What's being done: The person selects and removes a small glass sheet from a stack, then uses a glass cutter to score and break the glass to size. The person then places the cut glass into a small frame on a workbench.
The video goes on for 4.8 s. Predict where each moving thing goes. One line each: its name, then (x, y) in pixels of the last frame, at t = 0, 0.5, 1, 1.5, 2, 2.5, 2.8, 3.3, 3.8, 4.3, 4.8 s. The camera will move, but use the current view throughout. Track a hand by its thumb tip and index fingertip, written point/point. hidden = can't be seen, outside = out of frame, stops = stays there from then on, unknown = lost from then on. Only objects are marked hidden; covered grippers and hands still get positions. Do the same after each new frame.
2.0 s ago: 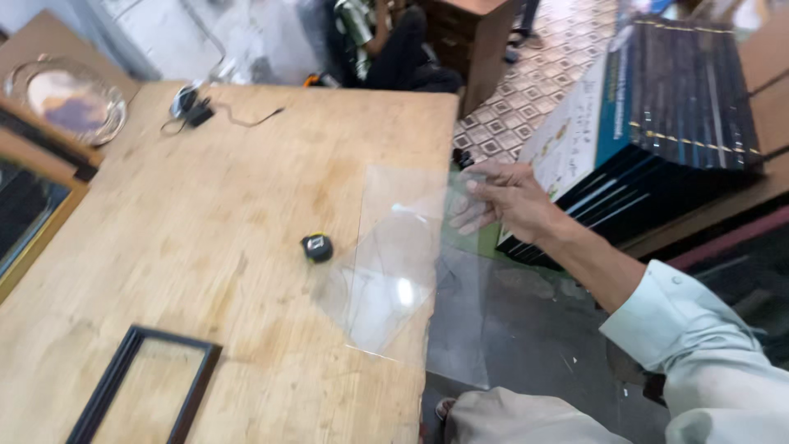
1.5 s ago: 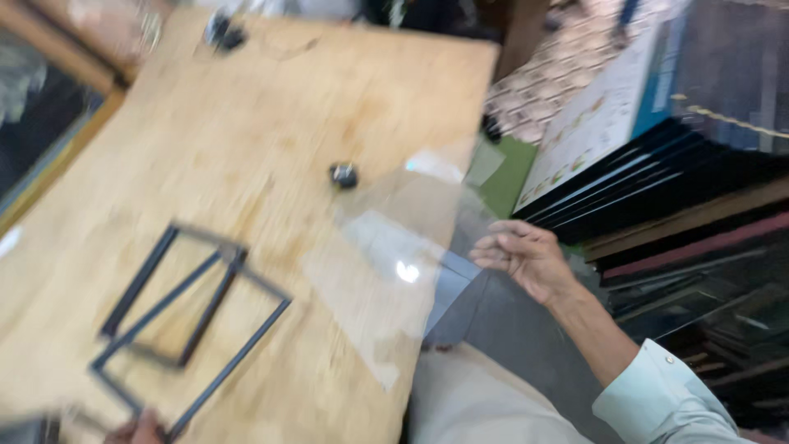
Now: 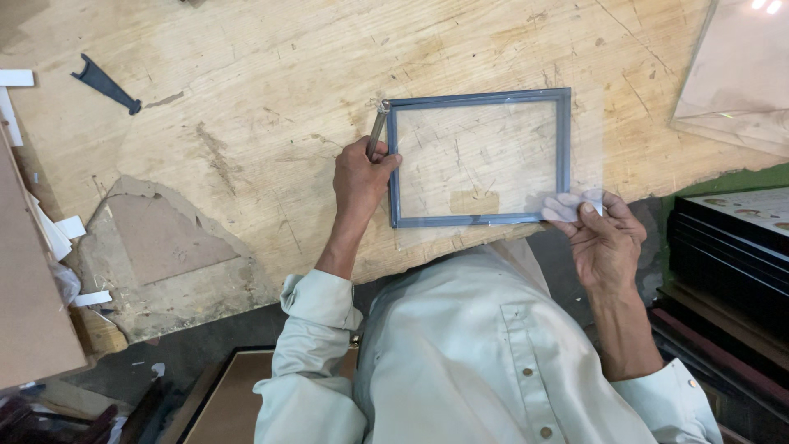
pen-shaped metal glass cutter: (376, 133) (381, 133) (365, 129) (617, 175) (700, 182) (689, 112) (662, 90) (665, 91) (655, 95) (652, 111) (647, 148)
left hand: (398, 158)/(388, 158) (408, 162)/(395, 159) (397, 145)/(383, 152) (624, 196)/(591, 144) (533, 245)/(539, 194) (511, 233)/(532, 192) (516, 231)/(535, 191) (515, 233)/(534, 195) (520, 233)/(536, 194) (519, 238)/(537, 196) (516, 239)/(534, 195)
right hand: (587, 203)/(582, 190) (688, 195)/(717, 178) (673, 225)/(697, 204) (542, 218)/(536, 187) (662, 173)/(655, 160) (655, 99)/(637, 93) (629, 87)/(617, 85) (631, 89)/(615, 91) (615, 92)/(612, 95) (614, 105)/(611, 107) (610, 141)/(608, 138)

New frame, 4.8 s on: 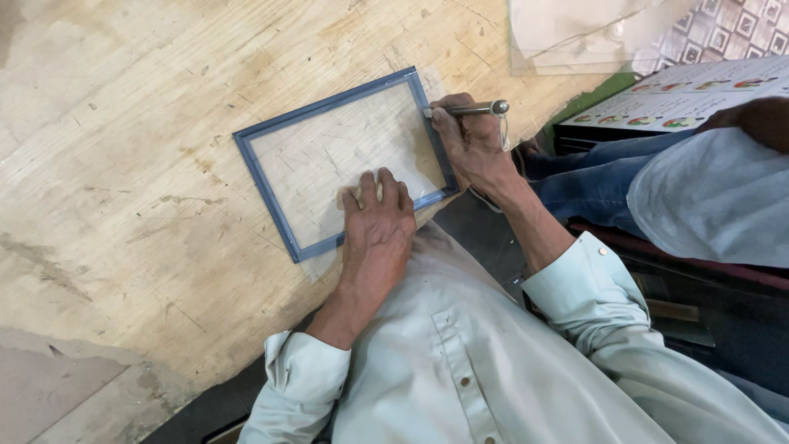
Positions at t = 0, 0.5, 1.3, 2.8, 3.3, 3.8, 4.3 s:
clear glass sheet: (351, 169) (351, 169) (351, 169) (299, 157) (284, 164) (377, 144) (302, 87)
small blue-grey picture frame: (346, 164) (346, 164) (346, 164) (289, 157) (277, 173) stops
pen-shaped metal glass cutter: (467, 110) (482, 154) (489, 147) (350, 116) (312, 86) (415, 71) (399, 76)
narrow glass offcut strip: hidden hidden (454, 125) (460, 101) stops
left hand: (395, 230)/(395, 184) (396, 234)/(396, 186) (404, 225)/(400, 183) (211, 172)/(208, 175) (213, 197)/(193, 150) (241, 193)/(222, 138) (216, 126)/(190, 116)
right hand: (436, 114)/(435, 111) (450, 156)/(449, 149) (486, 166)/(491, 163) (351, 166)/(369, 166) (327, 135)/(330, 126) (404, 97)/(388, 102) (375, 115)/(368, 103)

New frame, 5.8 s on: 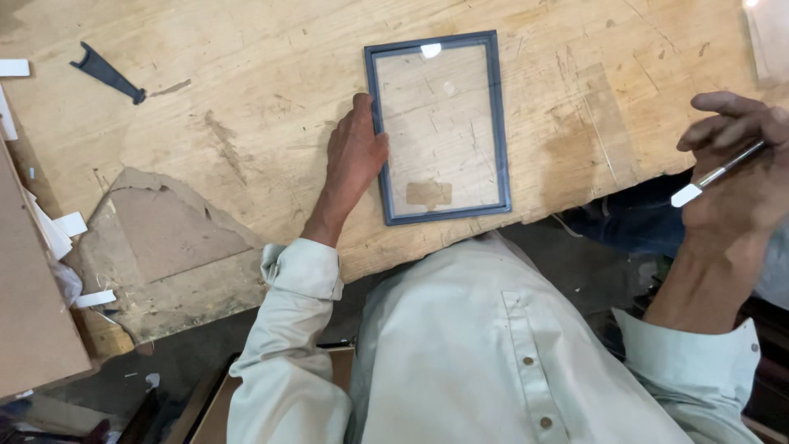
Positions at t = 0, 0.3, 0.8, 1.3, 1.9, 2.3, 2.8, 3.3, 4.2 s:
clear glass sheet: (444, 127) (461, 126) stops
small blue-grey picture frame: (438, 127) (455, 127) stops
pen-shaped metal glass cutter: (727, 166) (709, 169) (613, 170) (601, 148) (594, 125) (633, 61) outside (561, 7) (549, 14)
left hand: (381, 136)/(368, 99) (426, 138)/(418, 117) (512, 160)/(514, 160) (512, 124)/(497, 154) (485, 108)/(476, 138) (481, 182)/(475, 121) (464, 161)/(468, 116) stops
right hand: (770, 114)/(726, 144) (705, 164)/(650, 163) (601, 163)/(571, 151) (577, 141)/(548, 131) (590, 111)/(555, 114) (616, 55)/(586, 53) outside (533, 10)/(522, 16) (513, 22)/(508, 31)

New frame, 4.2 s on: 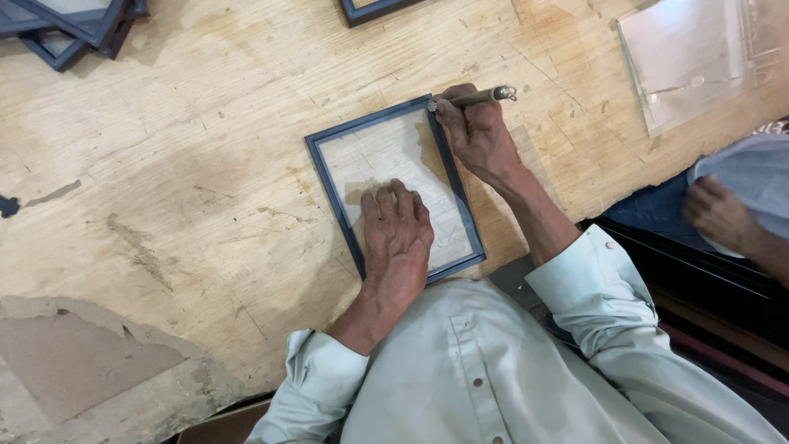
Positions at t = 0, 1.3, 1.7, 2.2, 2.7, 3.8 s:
pen-shaped metal glass cutter: (472, 97) (499, 193) (509, 230) (520, 273) (574, 235) (503, 129)
left hand: (410, 233)/(408, 196) (414, 253)/(410, 198) (414, 256)/(409, 200) (413, 257)/(408, 204) (451, 271)/(438, 237) (466, 271)/(442, 244)
right hand: (440, 104)/(435, 110) (470, 196)/(467, 189) (480, 232)/(472, 223) (495, 268)/(489, 256) (545, 246)/(536, 239) (463, 151)/(470, 159)

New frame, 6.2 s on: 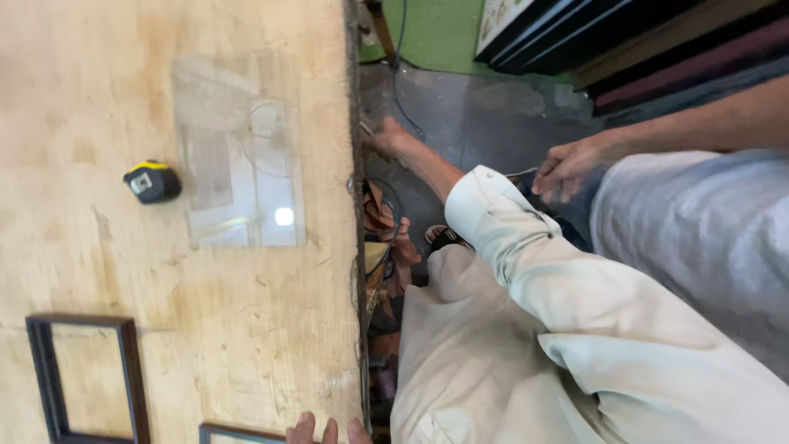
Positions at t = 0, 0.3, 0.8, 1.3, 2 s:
clear glass sheet: (247, 438) (247, 438) (247, 438) (247, 438) (288, 437)
small blue-grey picture frame: (247, 435) (247, 435) (247, 435) (247, 435) (289, 434)
pen-shaped metal glass cutter: (369, 131) (430, 105) (363, 300) outside (324, 400)
left hand: (351, 413)/(332, 416) outside outside outside outside
right hand: (353, 137)/(364, 138) (404, 99)/(409, 104) (368, 323)/(356, 313) outside (334, 436)/(331, 406)

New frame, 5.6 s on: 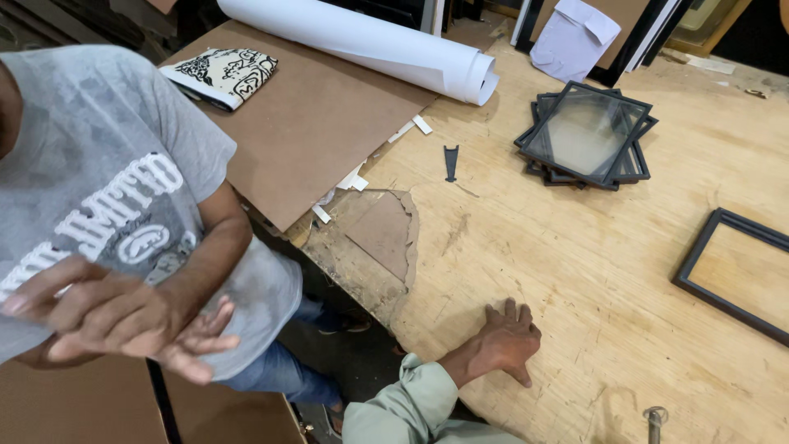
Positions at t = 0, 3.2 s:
pen-shaped metal glass cutter: (655, 428) outside
right hand: (618, 408)/(619, 407) outside

